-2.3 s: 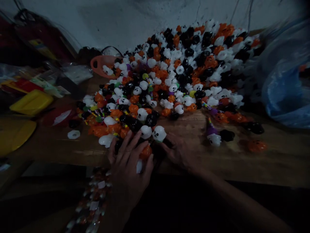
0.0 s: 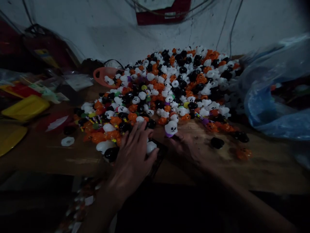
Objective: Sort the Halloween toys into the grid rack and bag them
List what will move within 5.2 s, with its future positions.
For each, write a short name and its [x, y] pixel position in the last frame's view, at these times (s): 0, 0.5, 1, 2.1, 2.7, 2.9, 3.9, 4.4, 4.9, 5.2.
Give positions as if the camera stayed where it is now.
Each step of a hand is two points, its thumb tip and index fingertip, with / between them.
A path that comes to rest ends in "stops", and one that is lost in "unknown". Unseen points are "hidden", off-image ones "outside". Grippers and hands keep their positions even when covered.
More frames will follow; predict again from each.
white ghost toy with purple collar: [171, 129] [157, 137] hidden [152, 125] stops
orange pumpkin toy with purple collar: hidden hidden hidden hidden [192, 116] [196, 153] [154, 183] [138, 191] [124, 193] [126, 189]
orange pumpkin toy: hidden hidden hidden hidden [195, 137] [187, 133] [163, 157] [169, 161] [158, 160] [154, 160]
left hand: [155, 148]/[154, 133] [155, 145]/[151, 123] [160, 140]/[163, 132] [180, 138]/[185, 128] [189, 126]/[183, 119] [187, 163]/[184, 154] [145, 183]/[151, 168] [145, 192]/[144, 179] [144, 194]/[148, 190] [148, 195]/[150, 187]
right hand: [170, 141]/[166, 142] [159, 145]/[158, 143] unknown

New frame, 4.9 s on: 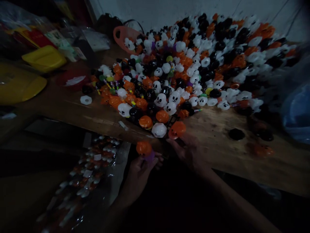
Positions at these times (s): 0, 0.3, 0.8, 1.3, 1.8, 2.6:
orange pumpkin toy with purple collar: [145, 150] [147, 147] [175, 163] [192, 114] [178, 116] [179, 117]
orange pumpkin toy: [177, 132] [171, 131] stops
left hand: [156, 157]/[159, 156] [159, 159]/[161, 154] [167, 173]/[173, 175] [175, 139]/[181, 121] [172, 139]/[174, 121] [179, 124]/[181, 104]

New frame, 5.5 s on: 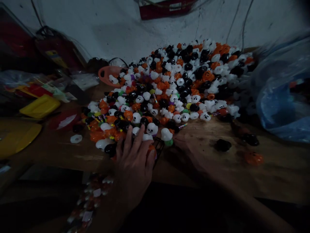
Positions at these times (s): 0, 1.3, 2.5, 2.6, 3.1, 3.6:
white ghost toy with green collar: [167, 136] [168, 138] [157, 144] stops
black toy with yellow collar: hidden hidden hidden hidden [154, 85] [174, 119]
left hand: [151, 151]/[153, 143] [157, 145]/[155, 128] [111, 94]/[115, 95] [118, 91]/[122, 93] [138, 96]/[136, 92] unknown
right hand: [175, 148]/[169, 149] [173, 153]/[170, 153] [169, 116]/[167, 120] [163, 100]/[162, 104] [157, 97]/[160, 101] [176, 133]/[170, 133]

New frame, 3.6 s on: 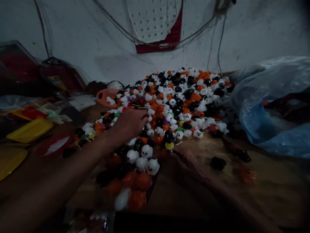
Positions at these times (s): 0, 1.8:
right hand: [171, 154]/[166, 155] [163, 166]/[160, 167]

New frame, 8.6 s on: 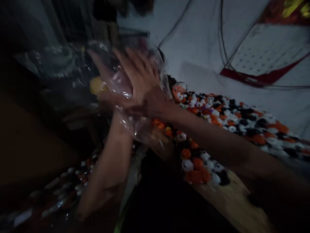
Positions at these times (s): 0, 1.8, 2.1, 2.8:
clear plastic bag: [131, 91] [201, 118] [196, 119] [200, 127]
right hand: [111, 98]/[121, 53] [221, 128]/[216, 126] [212, 128]/[209, 129] [222, 144]/[222, 143]

